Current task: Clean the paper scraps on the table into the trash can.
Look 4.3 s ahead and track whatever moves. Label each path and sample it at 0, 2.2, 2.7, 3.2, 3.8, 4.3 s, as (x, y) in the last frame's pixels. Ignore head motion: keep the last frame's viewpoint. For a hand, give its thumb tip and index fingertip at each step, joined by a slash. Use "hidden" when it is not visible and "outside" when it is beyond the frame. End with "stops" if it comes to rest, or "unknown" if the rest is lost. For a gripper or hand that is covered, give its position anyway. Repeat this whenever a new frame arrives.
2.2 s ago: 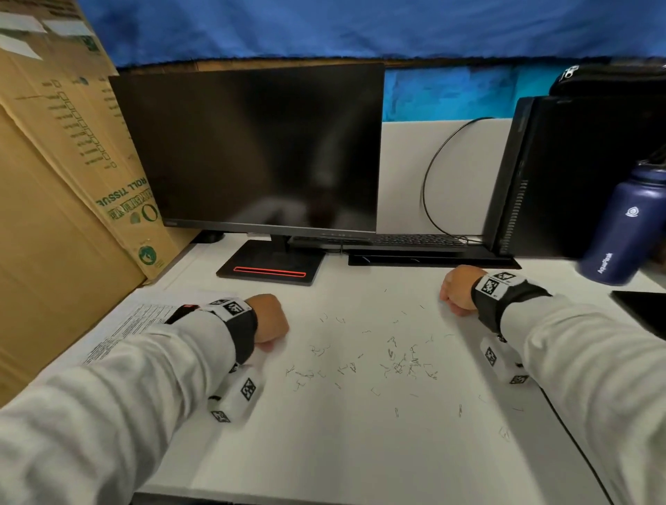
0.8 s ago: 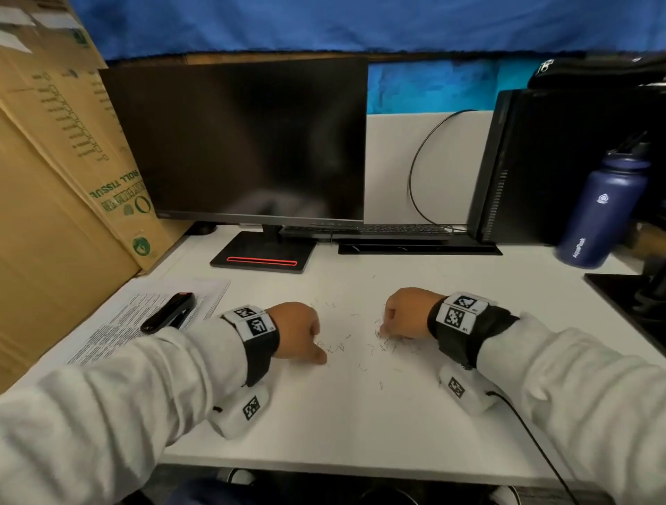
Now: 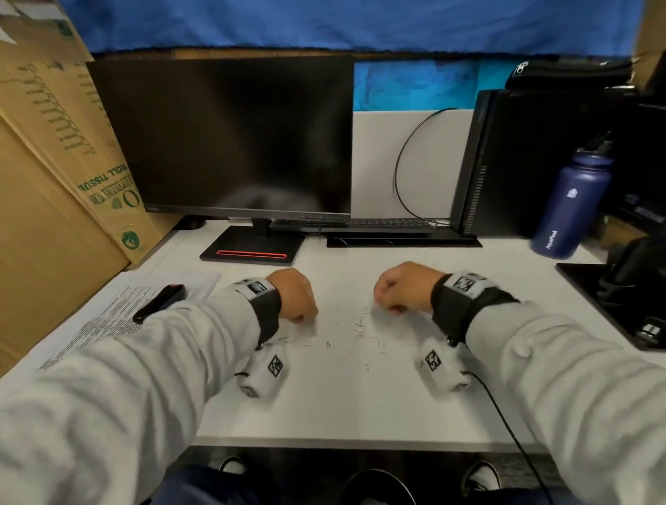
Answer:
left hand: (311, 313)/(305, 314) (374, 487)/(382, 485) (378, 488)/(380, 490) (345, 461)/(341, 497) (246, 314)/(248, 320) (278, 294)/(286, 291)
right hand: (386, 304)/(378, 305) (398, 499)/(391, 493) (386, 498)/(384, 497) (393, 493)/(374, 504) (454, 325)/(450, 333) (407, 287)/(427, 282)

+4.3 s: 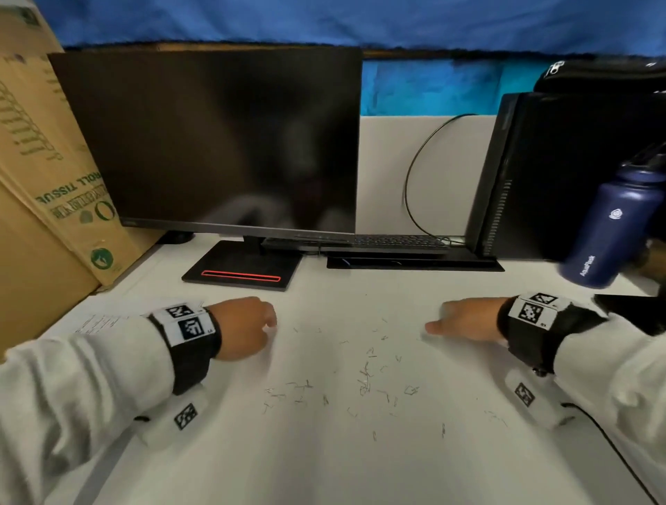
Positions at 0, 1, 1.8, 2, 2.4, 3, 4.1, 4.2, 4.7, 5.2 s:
small thin paper scraps: (359, 385) (359, 385) (364, 374) (368, 378) (400, 368) (320, 387) (354, 407) (355, 407) (362, 408) (370, 405)
left hand: (265, 333)/(277, 327) (265, 435)/(236, 358) (325, 415)/(325, 355) (334, 356)/(328, 327) (391, 376)/(390, 329) (282, 457)/(276, 360) (293, 449)/(283, 408) (281, 438)/(280, 416) (275, 405)/(271, 388) (324, 406)/(336, 403)
right hand: (422, 325)/(443, 315) (329, 327)/(358, 296) (384, 380)/(393, 332) (452, 335)/(482, 304) (410, 399)/(420, 353) (362, 407)/(378, 372) (435, 447)/(459, 416) (438, 420)/(467, 405) (460, 389)/(478, 397) (421, 401)/(413, 401)

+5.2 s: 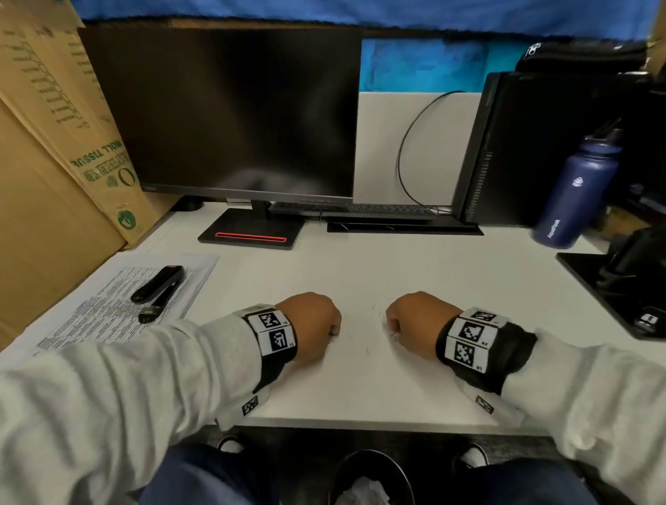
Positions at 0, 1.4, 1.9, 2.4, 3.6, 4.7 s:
left hand: (327, 331)/(337, 331) outside/(384, 486) unknown
right hand: (405, 327)/(399, 329) outside (405, 478)/(406, 465) (394, 480)/(391, 471) (462, 327)/(470, 334) (449, 327)/(435, 333)

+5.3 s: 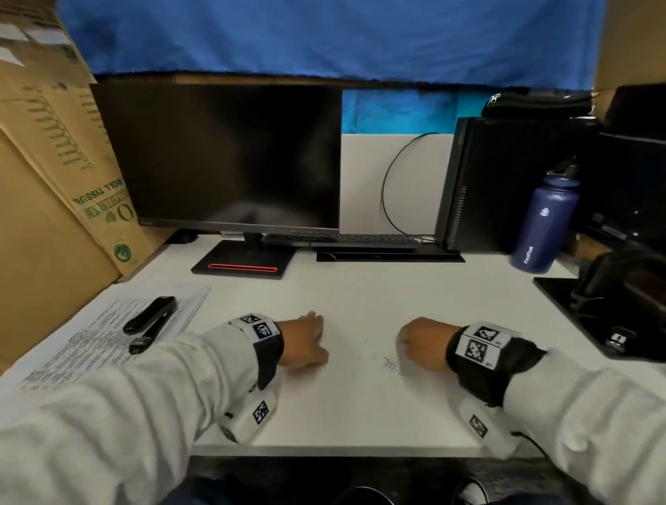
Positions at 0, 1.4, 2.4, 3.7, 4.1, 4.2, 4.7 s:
small thin paper scraps: (369, 361) (363, 372) (335, 372) stops
left hand: (329, 355)/(322, 317) (321, 377)/(323, 381) (297, 319)/(303, 314) outside outside/(342, 497) (349, 497)/(349, 499) (350, 447)/(378, 467)
right hand: (411, 350)/(412, 356) (414, 374)/(409, 375) (433, 316)/(435, 305) (388, 499)/(383, 504) outside/(385, 495) outside/(382, 501) (384, 409)/(369, 391)

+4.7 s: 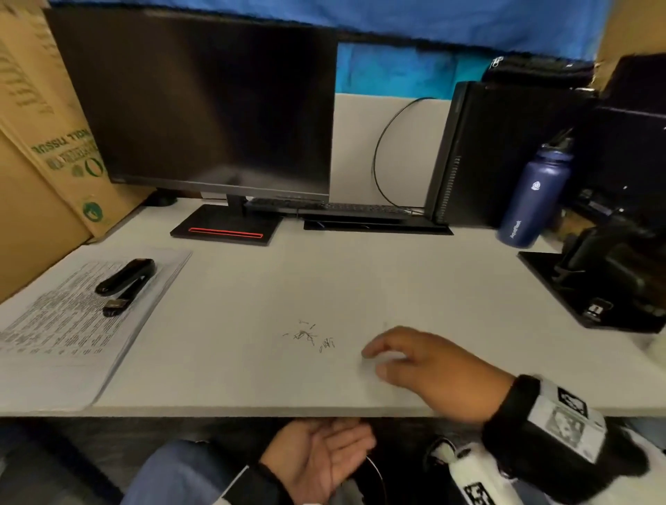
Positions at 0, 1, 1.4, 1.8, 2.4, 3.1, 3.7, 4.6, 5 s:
small thin paper scraps: (314, 337) (308, 340) (289, 340) (282, 338) (276, 447) (278, 448) (282, 446) (292, 455) (341, 484)
left hand: (335, 408)/(362, 427) (332, 399)/(367, 400) (314, 404)/(339, 398) (290, 389)/(327, 395) (283, 393)/(322, 400) (286, 397)/(324, 401) (288, 399)/(323, 396) (306, 420)/(327, 419) (337, 454)/(350, 463)
right hand: (373, 371)/(358, 354) (354, 402)/(360, 348) (279, 472)/(280, 388) (283, 380)/(301, 341) (270, 332)/(283, 311) (288, 347)/(312, 343) (285, 374)/(293, 340) (343, 460)/(334, 468) (397, 456)/(388, 471)

